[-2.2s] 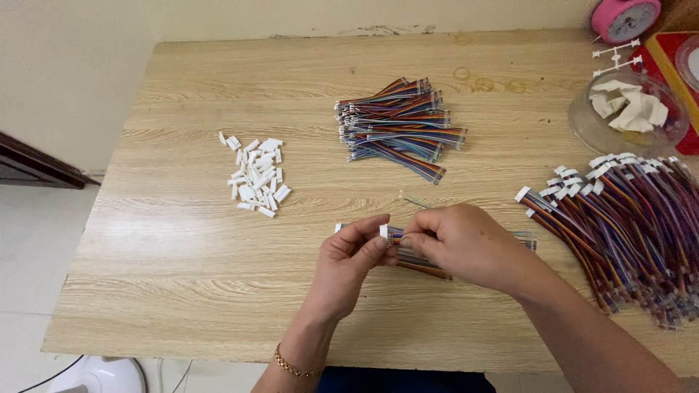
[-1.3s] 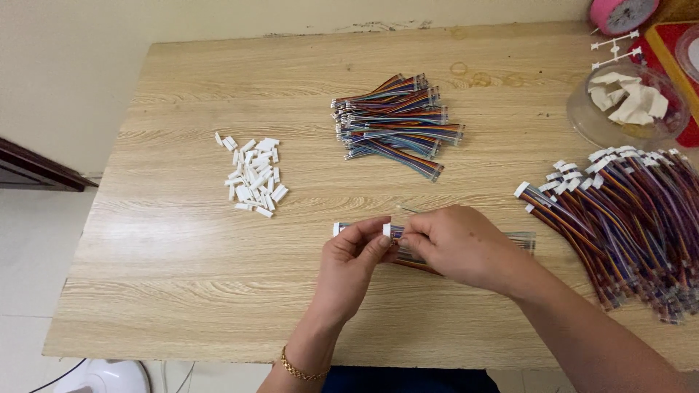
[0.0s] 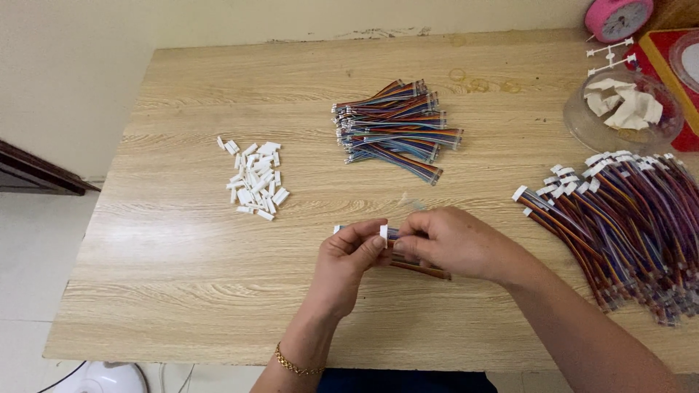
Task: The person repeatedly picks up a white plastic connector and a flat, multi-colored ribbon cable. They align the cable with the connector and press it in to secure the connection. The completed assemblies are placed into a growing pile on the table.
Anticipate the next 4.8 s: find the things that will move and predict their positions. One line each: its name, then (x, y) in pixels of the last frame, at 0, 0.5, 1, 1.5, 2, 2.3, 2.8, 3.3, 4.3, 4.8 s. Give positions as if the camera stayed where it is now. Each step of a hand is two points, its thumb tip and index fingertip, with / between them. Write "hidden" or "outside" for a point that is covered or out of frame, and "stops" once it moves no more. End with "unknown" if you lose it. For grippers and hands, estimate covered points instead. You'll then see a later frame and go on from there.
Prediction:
multi-colored ribbon cable: (421, 235) (421, 238) (420, 239) (416, 244) (418, 240) (401, 242) (385, 230) (398, 223) (419, 237) (430, 234)
white plastic connector: (383, 233) (386, 236) (383, 234) (383, 239) (382, 238) (371, 235) (324, 226) (333, 221) (351, 208) (369, 216)
left hand: (380, 240)/(385, 225) (386, 244)/(390, 232) (379, 240)/(383, 224) (379, 247)/(387, 232) (381, 246)/(386, 232) (368, 242)/(373, 228) (321, 234)/(317, 216) (416, 232)/(405, 218) (356, 220)/(361, 222) (394, 228)/(399, 232)
right hand: (398, 248)/(407, 251) (398, 245)/(406, 246) (396, 253)/(408, 252) (392, 261)/(402, 261) (394, 249)/(402, 249) (401, 243)/(394, 233) (440, 217)/(438, 226) (430, 222)/(431, 226) (476, 237)/(472, 246) (406, 238)/(402, 226)

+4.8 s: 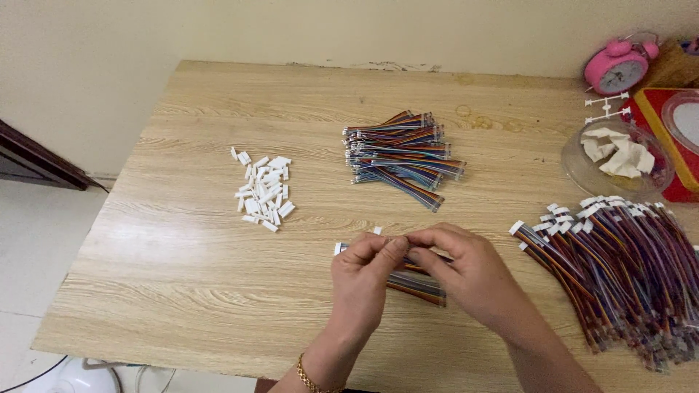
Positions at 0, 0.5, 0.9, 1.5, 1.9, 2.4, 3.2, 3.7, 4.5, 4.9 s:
multi-colored ribbon cable: (435, 253) (405, 249) (408, 251) (402, 247) (414, 254) (410, 251) (411, 249) (416, 248) stops
white plastic connector: (378, 230) hidden hidden hidden (383, 255) (379, 248) (382, 250) stops
left hand: (401, 244)/(406, 248) (380, 230)/(398, 238) (392, 243)/(396, 246) (380, 241)/(382, 231) (376, 250)/(384, 248) (375, 245)/(383, 252) (378, 247)/(384, 252) (379, 246)/(386, 253) stops
right hand: (412, 255)/(408, 243) (416, 254)/(416, 259) (413, 258)/(412, 258) (407, 250)/(407, 251) (411, 246)/(411, 247) (407, 254)/(408, 254) (408, 257)/(413, 257) (408, 254)/(412, 254) (409, 254)/(414, 255) (406, 253)/(414, 260)

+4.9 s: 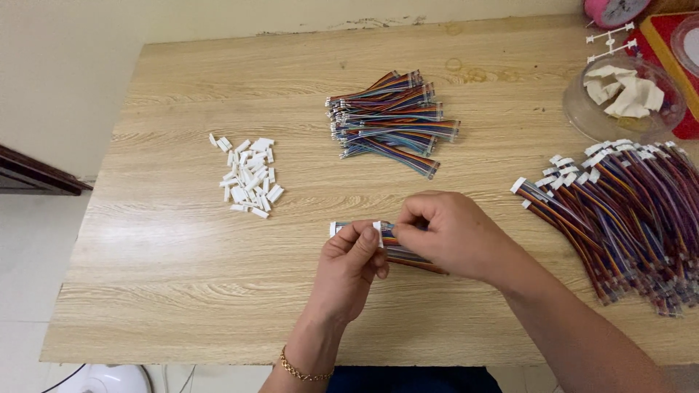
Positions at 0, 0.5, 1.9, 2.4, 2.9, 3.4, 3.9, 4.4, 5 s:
multi-colored ribbon cable: (393, 237) (394, 236) (393, 243) (399, 243) (381, 246) stops
white plastic connector: (377, 230) (380, 229) (377, 239) (374, 240) (337, 236) stops
multi-colored ribbon cable: (406, 128) (406, 128) (406, 128) (406, 128) (406, 128) (409, 130) (372, 180) (341, 217) (348, 203)
left hand: (370, 228)/(380, 233) (379, 233)/(389, 231) (375, 238)/(384, 239) (373, 238)/(379, 238) (338, 226)/(322, 208) (361, 241)/(351, 243) (400, 233)/(394, 195) (375, 223)/(381, 215) (373, 212)/(382, 223)
right hand: (396, 232)/(405, 238) (402, 234)/(408, 239) (389, 243)/(399, 240) (384, 241)/(392, 237) (430, 166)/(445, 164) (446, 135)/(457, 124) (458, 172)/(453, 152) (402, 226)/(388, 218) (406, 215)/(399, 221)

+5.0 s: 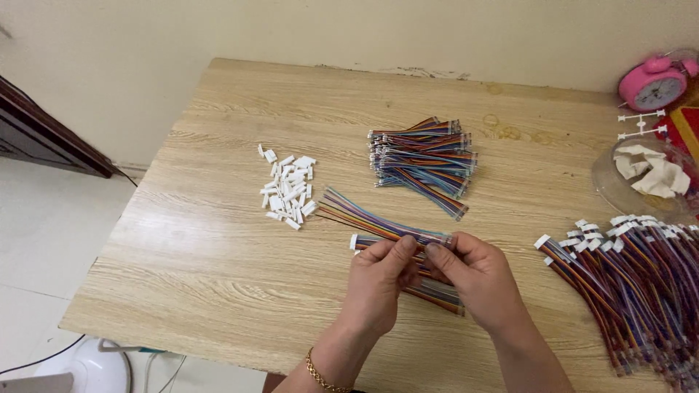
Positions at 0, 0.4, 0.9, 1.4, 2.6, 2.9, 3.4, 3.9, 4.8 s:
multi-colored ribbon cable: (384, 227) (386, 226) (408, 232) (415, 240) (423, 247) stops
left hand: (407, 240)/(413, 251) (405, 235)/(412, 246) (361, 214)/(374, 215) (376, 212)/(382, 217) (391, 233)/(414, 237) (389, 236)/(408, 254) (406, 245)/(416, 247) stops
right hand: (436, 248)/(428, 253) (441, 249)/(435, 257) (464, 253)/(459, 260) (459, 242)/(471, 218) (421, 251)/(416, 256) (419, 254)/(420, 259) (423, 255)/(412, 257) (423, 253)/(417, 254) (422, 253)/(423, 256)

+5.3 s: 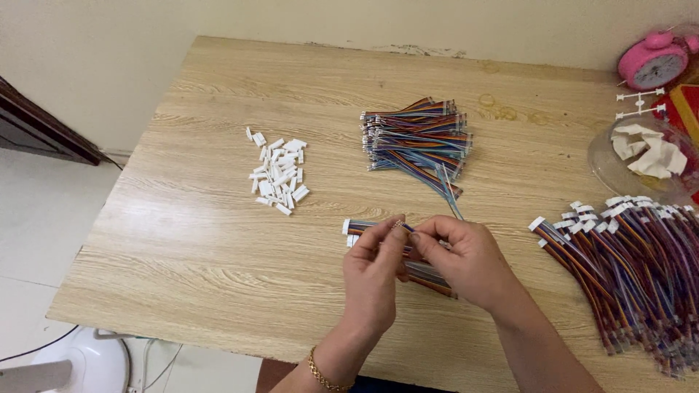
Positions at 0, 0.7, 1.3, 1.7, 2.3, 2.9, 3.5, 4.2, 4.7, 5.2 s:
multi-colored ribbon cable: (419, 235) (409, 234) (411, 233) (414, 236) (397, 231) (400, 235) (400, 236) (408, 237) (413, 241) (416, 246)
white plastic connector: (284, 209) (284, 209) (284, 209) (284, 209) (284, 209) (284, 209) (284, 209) (284, 209) (332, 219) (385, 231)
left hand: (397, 230)/(406, 221) (388, 226)/(395, 230) (386, 226)/(393, 227) (390, 229)/(395, 235) (376, 230)/(383, 227) (376, 229)/(382, 238) (378, 232)/(383, 234) (302, 213)/(291, 206) (292, 210)/(284, 208) (376, 233)/(384, 218)
right hand: (418, 239)/(414, 242) (410, 241)/(401, 243) (403, 234)/(401, 232) (408, 240)/(405, 243) (398, 237)/(395, 241) (394, 242)/(397, 246) (395, 240)/(392, 248) (407, 239)/(407, 248) (410, 243)/(410, 253) (412, 251)/(416, 260)

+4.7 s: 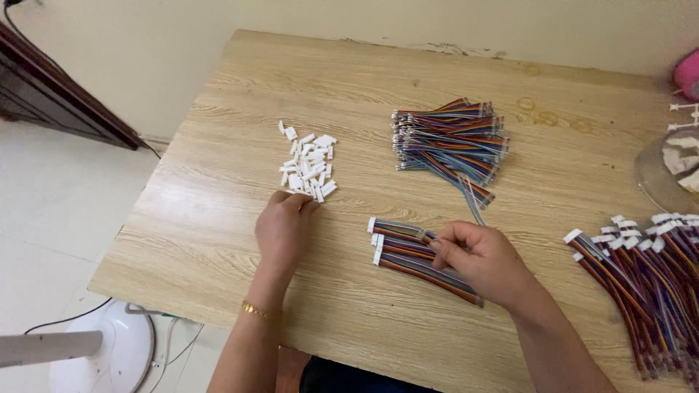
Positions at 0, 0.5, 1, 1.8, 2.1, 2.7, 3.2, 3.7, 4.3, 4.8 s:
multi-colored ribbon cable: (439, 242) (442, 247) (446, 252) (448, 253) (451, 251) (458, 263) (471, 307) (480, 337) (467, 316) (470, 305)
white plastic connector: (357, 215) (410, 230) (413, 234) (414, 236) (416, 237) (424, 244) (436, 288) (442, 316) (431, 298) (434, 282)
left hand: (318, 205)/(311, 203) (401, 232)/(410, 217) (405, 234)/(417, 220) (407, 237)/(416, 223) (410, 241)/(419, 226) (416, 244)/(426, 232) (429, 293)/(438, 272) (434, 323)/(441, 300) (420, 299)/(430, 279) (425, 284)/(435, 267)
right hand: (435, 244)/(435, 254) (438, 252)/(441, 262) (437, 256)/(450, 262) (436, 257)/(448, 259) (440, 256)/(456, 264) (447, 265)/(457, 272) (467, 316)/(472, 324) (474, 346)/(482, 356) (460, 321)/(464, 335) (462, 310)/(471, 312)

